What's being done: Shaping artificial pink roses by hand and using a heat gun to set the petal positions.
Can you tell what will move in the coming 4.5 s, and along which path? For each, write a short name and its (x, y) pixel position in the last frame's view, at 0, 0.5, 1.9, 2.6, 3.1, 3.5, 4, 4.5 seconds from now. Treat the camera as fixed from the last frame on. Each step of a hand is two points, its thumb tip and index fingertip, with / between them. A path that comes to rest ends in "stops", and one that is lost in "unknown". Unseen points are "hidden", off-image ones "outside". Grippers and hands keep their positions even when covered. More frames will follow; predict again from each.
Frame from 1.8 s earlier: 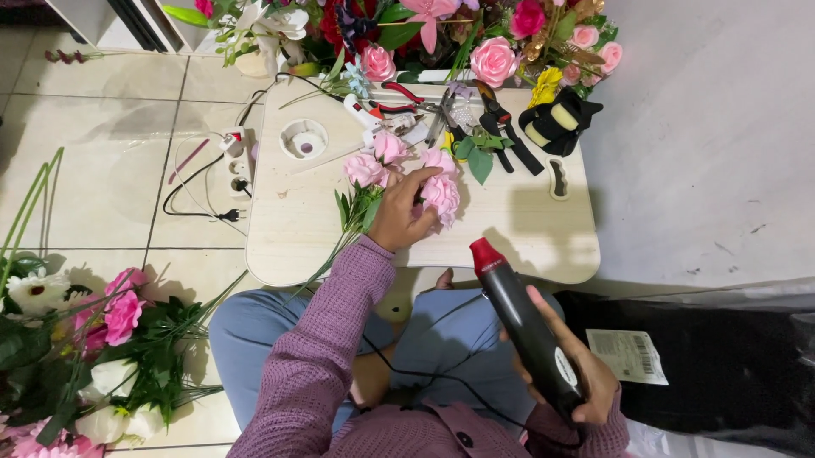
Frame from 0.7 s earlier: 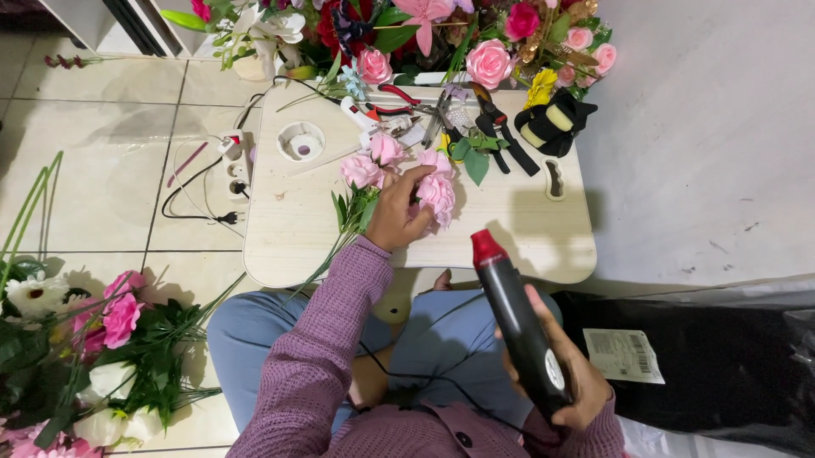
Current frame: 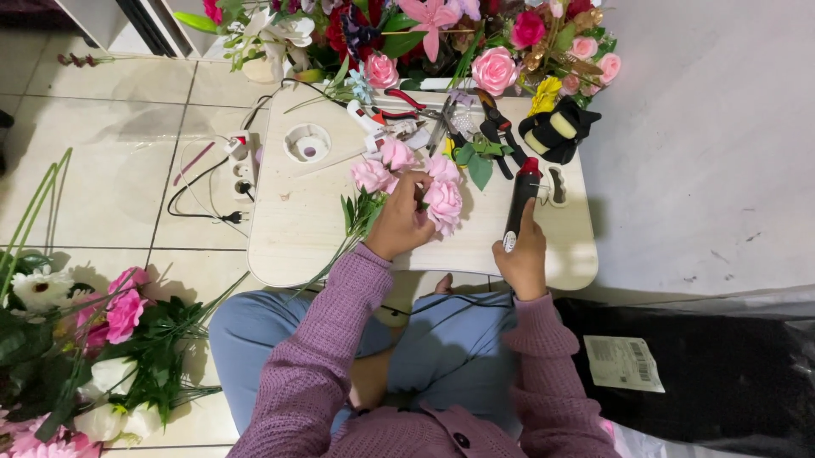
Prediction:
black heat gun with red nozzle: (522, 204) (519, 204) (495, 225) stops
bunch of light pink artificial roses: (397, 188) (410, 197) (420, 221) stops
left hand: (427, 215)/(429, 181) (417, 214)/(413, 192) (425, 242)/(410, 236) (422, 239)/(421, 225) (419, 232)/(414, 218) (414, 231)/(405, 218) (408, 234)/(399, 221) (405, 230)/(399, 217)
right hand: (500, 245)/(531, 199) (495, 226)/(538, 192) (419, 243)/(433, 223) (430, 216)/(439, 225) (422, 230)/(434, 233) (417, 234)/(439, 219) (424, 220)/(439, 226) (426, 220)/(437, 220)

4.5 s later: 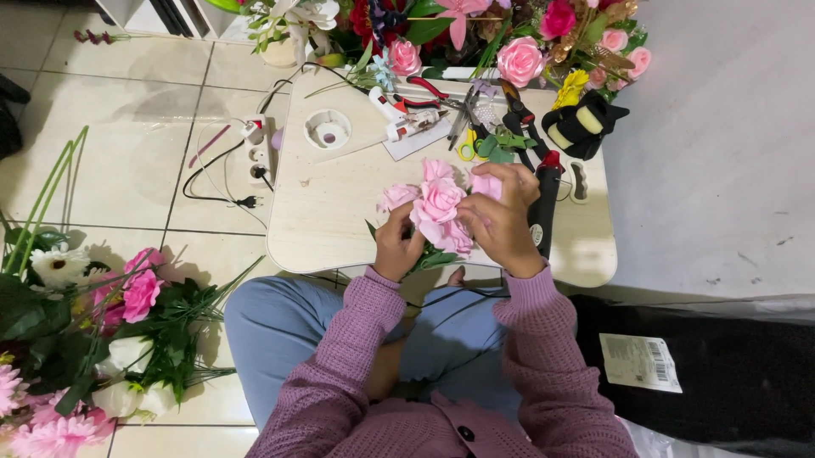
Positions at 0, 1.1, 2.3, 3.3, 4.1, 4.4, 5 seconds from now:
bunch of light pink artificial roses: (437, 210) (441, 215) (440, 213) (443, 219) (445, 219) (447, 229) (444, 222)
left hand: (425, 218)/(420, 205) (425, 229)/(420, 216) (428, 224)/(422, 218) (431, 226)/(433, 222) (435, 229)/(436, 226) (435, 234)/(439, 232) (425, 226)/(429, 212)
right hand: (450, 208)/(460, 208) (469, 206)/(462, 209) (456, 217)/(458, 211) (472, 217)/(465, 219) (467, 219)/(459, 165) (462, 226)/(442, 224) (453, 211)/(450, 156)

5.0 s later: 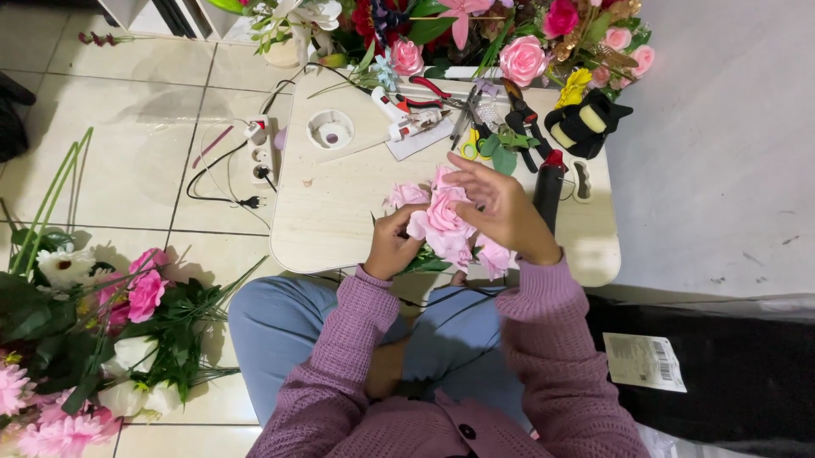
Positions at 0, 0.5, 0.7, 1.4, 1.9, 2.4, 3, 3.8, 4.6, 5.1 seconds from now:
bunch of light pink artificial roses: (443, 221) (426, 202) (418, 199) (423, 199) (425, 198) (422, 198) (420, 205) (421, 202) stops
left hand: (424, 225)/(429, 212) (403, 213)/(395, 206) (414, 223)/(407, 213) (424, 284)/(420, 260) (428, 266)/(439, 271) (420, 258)/(423, 287) (418, 272)/(414, 279) (406, 269)/(415, 261) (407, 273)/(415, 266) (405, 273)/(408, 255)
right hand: (452, 210)/(449, 156) (512, 221)/(502, 242) (443, 252)/(459, 226) (447, 232)/(458, 209) (457, 223)/(474, 204) (447, 229)/(454, 220) (455, 224)/(461, 204) (462, 205)/(474, 208) (454, 217)/(479, 217) (452, 209)/(474, 212)

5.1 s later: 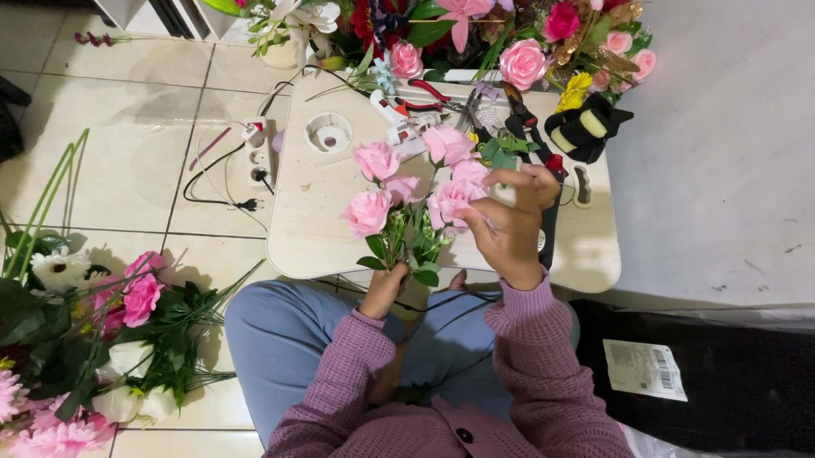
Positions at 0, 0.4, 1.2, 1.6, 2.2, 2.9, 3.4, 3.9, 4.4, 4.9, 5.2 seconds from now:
bunch of light pink artificial roses: (415, 201) (415, 200) (420, 199) (414, 195) (423, 200) (409, 218) (385, 222) (389, 224) stops
left hand: (404, 275)/(407, 257) (403, 275)/(407, 260) (406, 273)/(407, 243) (402, 267)/(407, 254) (406, 268)/(414, 268) (407, 281)/(407, 292) (408, 280)/(410, 293) (360, 298)/(364, 314) (346, 307)/(352, 323) stops
right hand: (451, 211)/(473, 215) (460, 202)/(473, 208) (476, 219)/(483, 207) (460, 278)/(489, 176) (478, 206)/(483, 194) (463, 235)/(458, 227) (453, 271)/(471, 249) (450, 265)/(458, 231) (450, 263)/(464, 245) (446, 262)/(455, 261) (439, 260)/(461, 243)

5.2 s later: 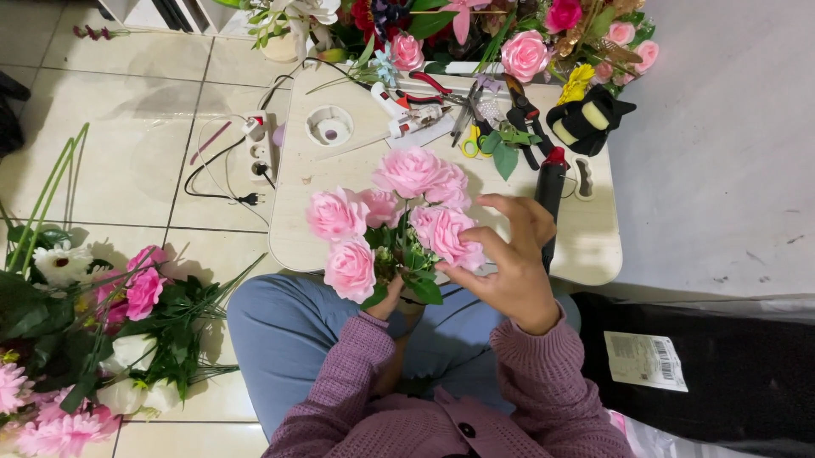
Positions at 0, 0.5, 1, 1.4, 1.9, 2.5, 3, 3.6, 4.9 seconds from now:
bunch of light pink artificial roses: (392, 224) (397, 227) (381, 218) (387, 214) (387, 213) (396, 212) (402, 210) stops
left hand: (350, 299)/(358, 319) (353, 292)/(362, 314) (406, 258)/(415, 281) (406, 257)/(417, 282) (401, 263)/(408, 277) (410, 267)/(407, 255) (402, 267)/(401, 263) (410, 264)/(408, 282) (408, 267)/(404, 248)
right hand: (440, 258)/(461, 241) (449, 252)/(457, 252) (447, 255)/(460, 256) (455, 268)/(469, 270) (454, 270)/(447, 264) (439, 268)/(456, 246) (459, 262)/(479, 215) (461, 243)/(459, 237) (527, 225)/(566, 205)

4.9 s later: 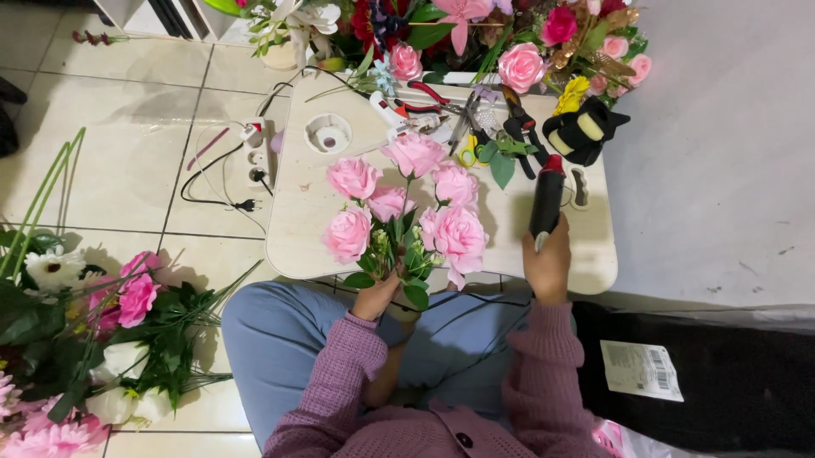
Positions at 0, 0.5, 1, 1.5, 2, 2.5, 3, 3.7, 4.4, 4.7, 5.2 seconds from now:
black heat gun with red nozzle: (546, 206) (597, 264) (594, 323) (582, 345) (575, 346) (568, 348) (569, 353) (567, 356) (549, 349) (549, 348) (559, 360)
left hand: (406, 270)/(402, 251) (404, 269)/(401, 253) (400, 265)/(404, 253) (403, 263)/(402, 252) (406, 265)/(404, 253) (406, 264)/(406, 275) (407, 264)/(406, 256) (405, 262)/(400, 243) stops
right hand: (524, 230)/(562, 209) (611, 341)/(608, 258) (615, 416)/(598, 295) (626, 420)/(591, 312) (629, 429)/(586, 321) (621, 435)/(577, 326) (623, 440)/(580, 330) (617, 436)/(578, 332) (588, 430)/(563, 325) (587, 432)/(562, 326) (617, 453)/(566, 329)

